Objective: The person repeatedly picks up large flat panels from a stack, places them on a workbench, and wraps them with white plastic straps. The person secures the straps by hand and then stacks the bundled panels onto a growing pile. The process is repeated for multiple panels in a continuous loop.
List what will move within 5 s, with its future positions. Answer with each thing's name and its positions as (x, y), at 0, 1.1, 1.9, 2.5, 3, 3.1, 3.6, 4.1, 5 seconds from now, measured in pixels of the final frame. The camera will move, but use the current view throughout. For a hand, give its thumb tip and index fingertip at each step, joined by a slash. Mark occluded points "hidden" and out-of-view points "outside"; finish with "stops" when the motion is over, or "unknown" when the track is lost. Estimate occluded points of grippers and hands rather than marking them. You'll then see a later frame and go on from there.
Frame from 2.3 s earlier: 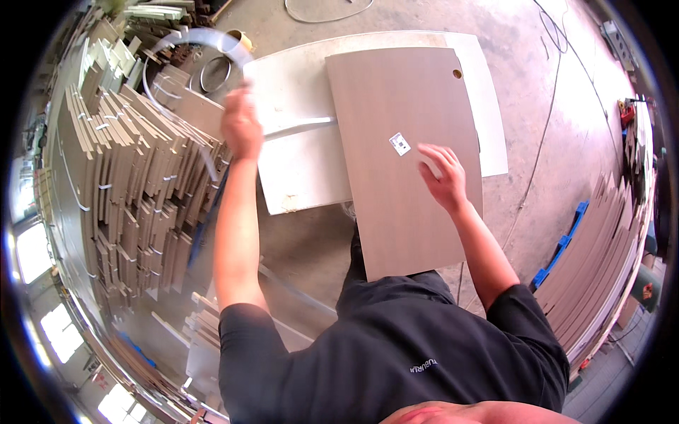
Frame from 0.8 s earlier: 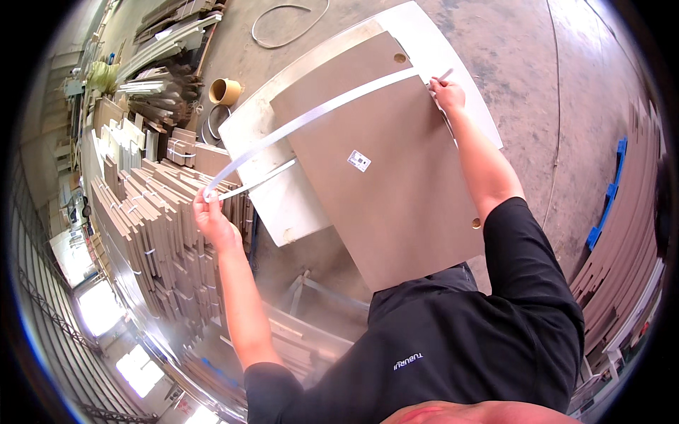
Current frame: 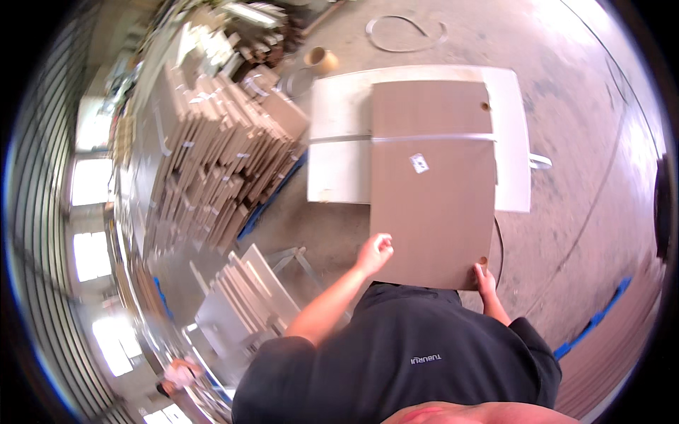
bundle of brown panels: (432, 180) (433, 181) (433, 183) (432, 132) (430, 106) stops
white plastic strap: (433, 137) (433, 137) (434, 132) (429, 76) (427, 59) stops
white plastic strap: hidden hidden hidden hidden (325, 142) (325, 142) (331, 145) (366, 120) (375, 127)
left hand: (390, 249)/(388, 239) (368, 304)/(369, 306) (381, 269)/(382, 271) (377, 218)/(375, 219) (369, 192)/(366, 187) (351, 182)/(350, 181) (318, 143)/(319, 149) (340, 126)/(350, 116) (357, 102)/(360, 93)
right hand: (477, 265)/(478, 267) (480, 258)/(476, 261) (482, 270)/(474, 274) (482, 223)/(476, 226) (469, 235)/(468, 240) (463, 244)/(463, 249) (446, 235)/(449, 238) (374, 138)/(369, 124) (412, 138)/(414, 131)

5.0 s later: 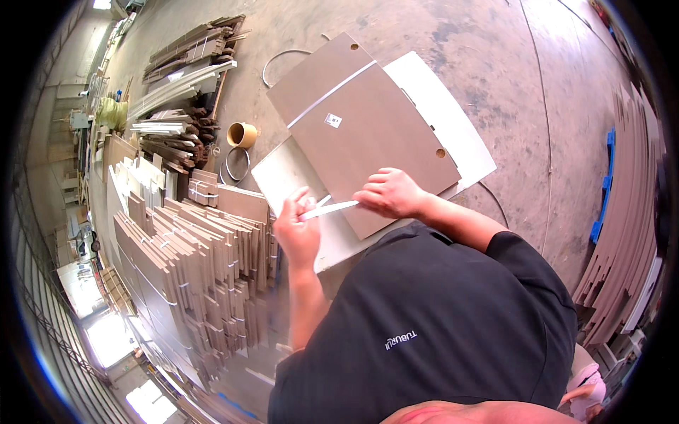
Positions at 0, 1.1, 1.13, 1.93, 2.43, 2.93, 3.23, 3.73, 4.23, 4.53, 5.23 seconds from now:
bundle of brown panels: (361, 132) (361, 132) (361, 132) (361, 132) (361, 132) (364, 130) (362, 133) (360, 138) (357, 161) (357, 182) (265, 246)
white plastic strap: (332, 92) (332, 92) (332, 92) (332, 92) (332, 92) (332, 92) (332, 92) (332, 92) (331, 106) (325, 138) (218, 211)
white plastic strap: (331, 208) (352, 177) (351, 178) (381, 158) (381, 158) (381, 158) (381, 158) (381, 158) (369, 180) (380, 206) (304, 276)
left hand: (305, 204)/(302, 195) (283, 228)/(268, 221) (285, 229)/(270, 222) (349, 241)/(345, 234) (338, 273)/(341, 274) (358, 274)/(361, 273) (362, 284)/(364, 283) (356, 252)/(360, 256) (328, 210)/(332, 217) (345, 247)/(353, 249) (290, 314)/(302, 312)
right hand: (367, 202)/(365, 196) (433, 127)/(432, 126) (433, 127)/(433, 126) (456, 184)/(461, 183) (448, 196)/(454, 192) (450, 153)/(465, 154) (446, 150)/(457, 155) (447, 157)/(460, 164) (440, 191)/(450, 197) (422, 146)/(426, 157) (346, 207)/(349, 201)

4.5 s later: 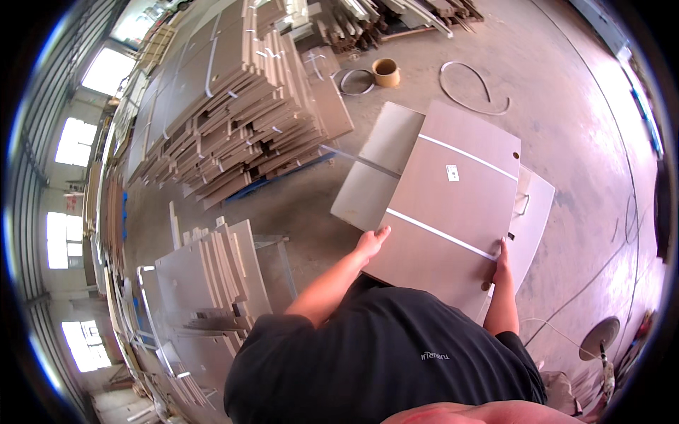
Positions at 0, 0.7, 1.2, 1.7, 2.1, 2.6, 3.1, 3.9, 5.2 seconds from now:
bundle of brown panels: (451, 204) (353, 153) (249, 99) (194, 55) (202, 45) (196, 45) (188, 74) (188, 74) hidden
brown panel with hinge holes: (196, 358) (196, 358) (196, 358) (196, 358) (196, 358) (196, 358) (196, 358) (196, 358) (194, 378)
white plastic strap: (469, 156) (368, 89) (236, 69) (162, 25) (177, 33) (172, 30) (158, 61) hidden hidden
white plastic strap: (441, 234) (346, 206) (252, 186) (193, 85) (194, 49) (189, 47) (172, 69) hidden hidden
left hand: (390, 227)/(384, 233) (290, 214)/(295, 223) (228, 199)/(232, 209) (175, 125)/(183, 128) (187, 100)/(182, 94) (185, 98)/(179, 94) (264, 213)/(266, 215) (335, 299)/(340, 296) (268, 373)/(256, 371)
right hand: (502, 239)/(490, 247) (439, 209)/(436, 207) (338, 154)/(339, 158) (245, 34)/(254, 42) (244, 44)/(260, 30) (242, 48)/(254, 36) (202, 101)/(200, 97) (221, 295)/(224, 290) (198, 348)/(202, 341)

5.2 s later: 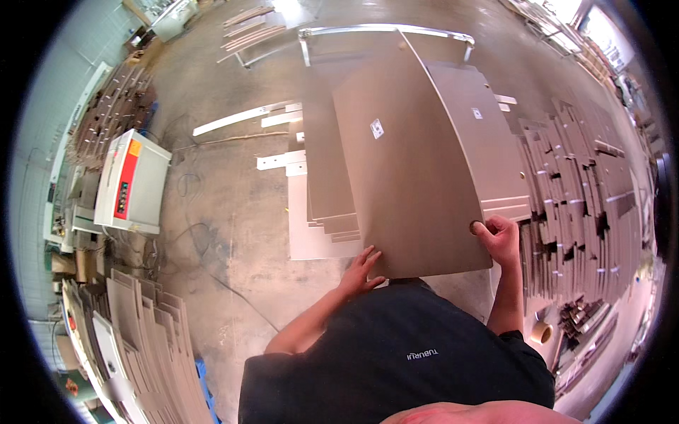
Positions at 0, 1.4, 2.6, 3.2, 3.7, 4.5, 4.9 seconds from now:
brown panel with hinge holes: (408, 170) (370, 231) (443, 402) (449, 407) stops
brown panel with hinge holes: (324, 154) (324, 154) (324, 154) (324, 154) (359, 145) (353, 218) (416, 241)
left hand: (382, 277)/(379, 251) (306, 287)/(320, 285) (407, 360)/(405, 356) (345, 274)/(342, 278) (318, 189)/(311, 183) (289, 274)/(302, 274) (329, 269)/(338, 271)
right hand: (477, 224)/(484, 234) (420, 305)/(413, 311) (389, 423)/(383, 415) (399, 390)/(397, 388) (417, 365)/(414, 364) (402, 270)/(399, 280) (431, 320)/(424, 321)

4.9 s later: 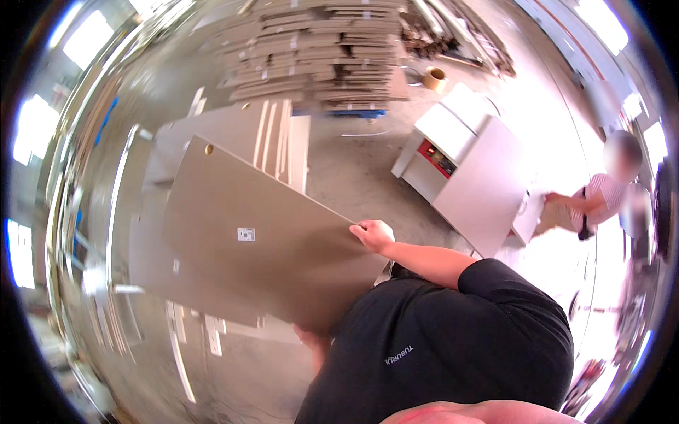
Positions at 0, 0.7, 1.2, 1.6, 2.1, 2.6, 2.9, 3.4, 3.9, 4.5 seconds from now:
brown panel with hinge holes: (265, 242) (453, 197) (485, 190) (490, 183) (487, 186) (485, 186) (486, 191) (491, 189) stops
white plastic strap: hidden hidden (443, 108) (443, 108) (443, 108) (443, 108) (443, 108) (443, 108) (437, 114) (526, 119)
left hand: (298, 318)/(303, 309) (397, 199)/(392, 205) (435, 200)/(431, 194) (433, 211)/(429, 193) (424, 214)/(421, 202) (419, 212)/(418, 202) (418, 218)/(416, 208) (438, 188)/(434, 182) (431, 105)/(425, 110) (492, 115)/(502, 117)
right hand: (354, 229)/(359, 233) (479, 256)/(468, 263) (492, 256)/(490, 260) (488, 253)/(483, 261) (485, 253)/(478, 260) (485, 257)/(475, 265) (485, 263)/(474, 271) (483, 275)/(477, 282) (475, 291)/(475, 295) (508, 147)/(511, 139)

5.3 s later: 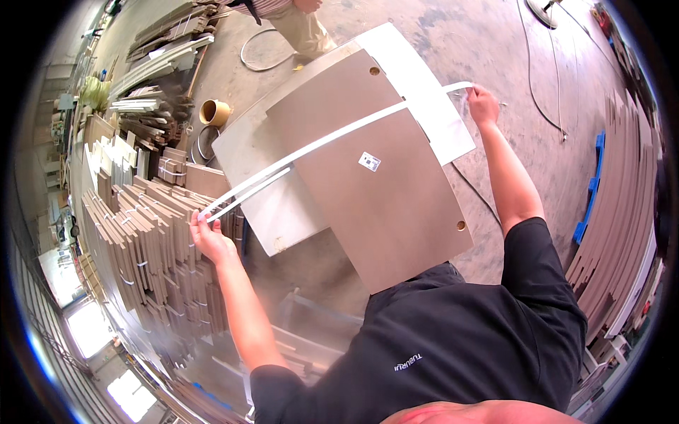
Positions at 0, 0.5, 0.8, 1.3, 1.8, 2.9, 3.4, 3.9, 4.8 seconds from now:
brown panel with hinge holes: (373, 172) (373, 172) (373, 172) (373, 171) (377, 172) (380, 170) (376, 169) (369, 156) (342, 124)
white plastic strap: (334, 135) (318, 126) (316, 127) (343, 130) (343, 130) (350, 125) (346, 123) (334, 107) (306, 67)
left hand: (200, 216)/(196, 210) (194, 215)/(192, 210) (206, 217)/(201, 211) (275, 212)/(266, 206) (368, 285)/(362, 278) (371, 276)/(366, 279) (369, 278)/(366, 282) (361, 271)/(362, 269) (274, 218)/(274, 216)
right hand: (469, 88)/(469, 89) (425, 84)/(426, 88) (406, 96)/(409, 99) (450, 180)/(451, 177) (465, 234)/(466, 239) (456, 243)/(458, 248) (454, 234)/(449, 235) (450, 222)/(444, 226) (487, 168)/(492, 168)

